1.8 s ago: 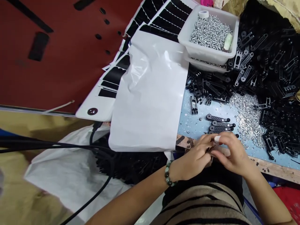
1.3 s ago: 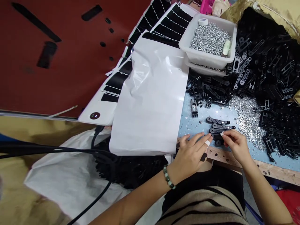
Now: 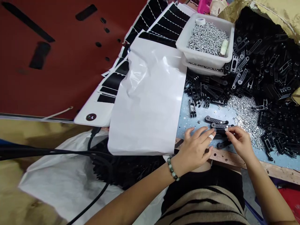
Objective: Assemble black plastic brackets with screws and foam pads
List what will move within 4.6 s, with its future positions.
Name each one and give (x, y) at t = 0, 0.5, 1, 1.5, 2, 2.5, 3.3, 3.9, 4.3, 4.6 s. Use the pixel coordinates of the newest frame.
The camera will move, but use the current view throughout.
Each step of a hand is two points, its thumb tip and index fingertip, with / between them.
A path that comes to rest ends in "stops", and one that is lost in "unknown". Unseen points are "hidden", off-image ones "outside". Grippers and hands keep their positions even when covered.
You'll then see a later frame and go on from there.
black plastic bracket: (221, 136) (221, 136) (221, 136) (221, 136) (221, 136) (221, 136) (221, 136) (223, 137) (231, 148) (233, 154)
left hand: (211, 146)/(217, 136) (211, 144)/(218, 134) (211, 146)/(217, 134) (212, 143)/(213, 126) (211, 140)/(215, 131) (210, 139)/(217, 129) (211, 137)/(219, 128) (211, 141)/(212, 138) (222, 156)/(224, 145) (234, 151)/(232, 154)
right hand: (228, 132)/(226, 133) (226, 130)/(224, 132) (225, 130)/(228, 127) (226, 127)/(223, 127) (224, 124)/(221, 126) (223, 123)/(222, 126) (223, 124)/(224, 125) (237, 128)/(235, 126) (239, 136)/(230, 140) (241, 138)/(232, 143)

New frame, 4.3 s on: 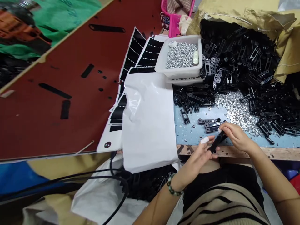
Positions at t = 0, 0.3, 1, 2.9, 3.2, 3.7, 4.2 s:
white backing sheet with black foam pads: (150, 119) (150, 119) (151, 125) (142, 142) stops
black plastic bracket: (217, 141) (219, 145) (215, 139) hidden (215, 135) stops
black foam strip: hidden hidden hidden (157, 70) (163, 97) (206, 116) (207, 123)
left hand: (212, 149)/(216, 140) (221, 142)/(225, 146) (165, 127)/(161, 114) (122, 83)/(117, 74) (150, 95)/(166, 93) (194, 127)/(199, 118) (196, 134)/(205, 128)
right hand: (223, 128)/(220, 134) (225, 130)/(221, 136) (225, 136)/(223, 136) (169, 72)/(171, 71) (172, 105)/(167, 95) (209, 114)/(213, 116) (211, 120)/(212, 122)

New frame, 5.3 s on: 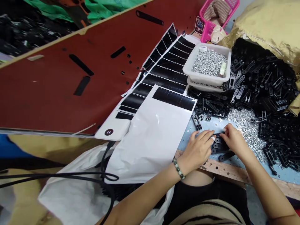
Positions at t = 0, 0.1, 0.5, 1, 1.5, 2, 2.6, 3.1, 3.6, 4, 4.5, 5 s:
handful of black plastic brackets: hidden hidden hidden hidden hidden (208, 130) (223, 127) (231, 141) (197, 129) hidden hidden hidden
black plastic bracket: hidden hidden hidden hidden hidden hidden hidden hidden (207, 125) (226, 140) (224, 141) (227, 145)
left hand: (209, 146)/(217, 139) (216, 147)/(218, 135) (218, 154)/(223, 134) (225, 160)/(222, 139) (143, 215)/(146, 184) (211, 127)/(210, 123) (229, 127)/(227, 126) (233, 146)/(229, 144) (199, 131)/(199, 133) (218, 136)/(220, 135) (216, 140)/(220, 138) (220, 123)/(223, 116)
right hand: (222, 133)/(223, 131) (223, 132)/(227, 128) (219, 155)/(218, 140) (245, 148)/(239, 138) (206, 137)/(207, 129) (239, 134)/(233, 129) (279, 120)/(274, 116) (238, 131)/(235, 131) (218, 126)/(214, 127) (228, 141)/(226, 135) (225, 137)/(223, 133) (234, 119)/(233, 114)

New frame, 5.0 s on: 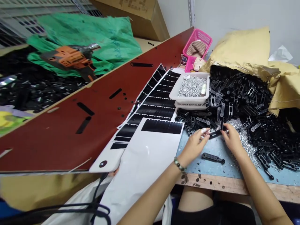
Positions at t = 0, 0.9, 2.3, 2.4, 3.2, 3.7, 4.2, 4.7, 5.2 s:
handful of black plastic brackets: hidden (218, 132) hidden hidden (227, 133) (225, 130) (227, 131) (218, 132) hidden
left hand: (209, 137)/(211, 129) (223, 135)/(222, 132) (224, 144)/(227, 143) (222, 143)/(226, 142) (225, 137)/(227, 134) (229, 134)/(228, 131) (233, 134)/(232, 130) (221, 133)/(221, 133) (222, 143)/(226, 142)
right hand: (223, 130)/(222, 126) (265, 121)/(262, 116) (230, 148)/(227, 146) (229, 148)/(226, 145) (240, 135)/(236, 130) (255, 126)/(250, 125) (234, 129)/(234, 126) (228, 142)/(227, 143) (230, 145)/(226, 144)

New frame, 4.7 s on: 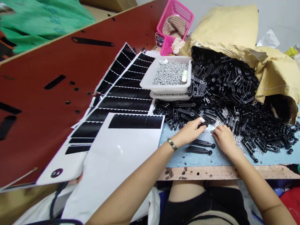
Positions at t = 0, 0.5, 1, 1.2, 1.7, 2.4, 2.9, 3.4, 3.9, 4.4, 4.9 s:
handful of black plastic brackets: (202, 125) hidden hidden hidden hidden (213, 122) (208, 124) (197, 126) hidden hidden hidden
black plastic bracket: hidden (211, 135) (209, 134) (208, 139) (204, 143) stops
left hand: (205, 126)/(206, 126) (208, 135)/(211, 134) (207, 134)/(208, 136) (204, 138)/(206, 140) (205, 117)/(208, 120) (213, 124)/(213, 127) (213, 128)/(210, 127) (201, 127)/(199, 130) (205, 135)/(202, 137) (203, 133)/(205, 132) (201, 134)/(201, 136)
right hand: (214, 134)/(213, 135) (216, 137)/(212, 136) (215, 138)/(212, 138) (212, 135)/(211, 132) (228, 121)/(224, 119) (224, 122)/(222, 111) (214, 122)/(217, 120) (207, 132)/(206, 133) (209, 134)/(204, 131) (211, 133)/(210, 134) (209, 134)/(208, 134)

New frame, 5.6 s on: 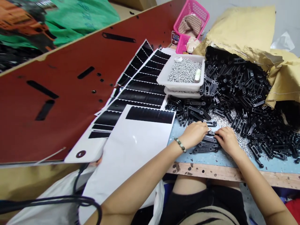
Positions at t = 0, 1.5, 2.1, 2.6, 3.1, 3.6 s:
handful of black plastic brackets: hidden (220, 122) (209, 121) hidden hidden hidden
left hand: (207, 131)/(207, 134) (226, 125)/(225, 120) (211, 121)/(213, 121) (214, 130)/(217, 132) (211, 131)/(214, 132) (211, 137)/(213, 125)
right hand: (215, 134)/(215, 134) (229, 118)/(227, 118) (217, 129)/(219, 129) (222, 134)/(219, 133) (232, 136)/(226, 133) (237, 148)/(233, 142)

